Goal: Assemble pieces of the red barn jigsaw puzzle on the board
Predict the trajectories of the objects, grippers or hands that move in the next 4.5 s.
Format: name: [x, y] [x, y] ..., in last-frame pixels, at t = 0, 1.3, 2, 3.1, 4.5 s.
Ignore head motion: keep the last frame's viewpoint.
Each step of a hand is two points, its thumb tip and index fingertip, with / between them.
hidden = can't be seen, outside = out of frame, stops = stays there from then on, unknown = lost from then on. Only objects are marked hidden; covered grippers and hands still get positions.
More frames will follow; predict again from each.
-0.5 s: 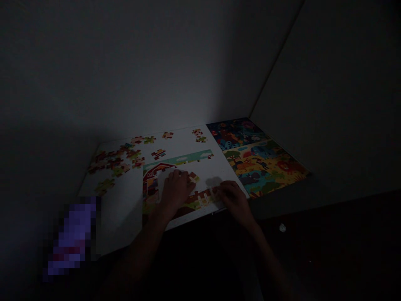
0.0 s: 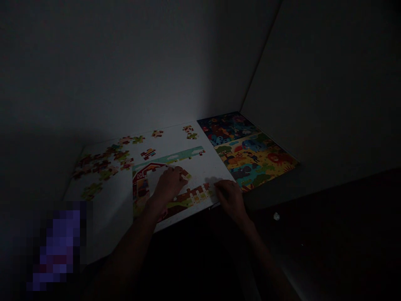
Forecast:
green and brown fence puzzle piece: [186, 176] [193, 174] [221, 179] [220, 184] [221, 184]
left hand: [183, 181]/[183, 175] [197, 168]/[193, 170] [224, 176]/[222, 176] [218, 181]/[219, 179] [219, 181]/[219, 179]
right hand: [218, 189]/[214, 187] [206, 215]/[204, 201] [201, 216]/[199, 201] stops

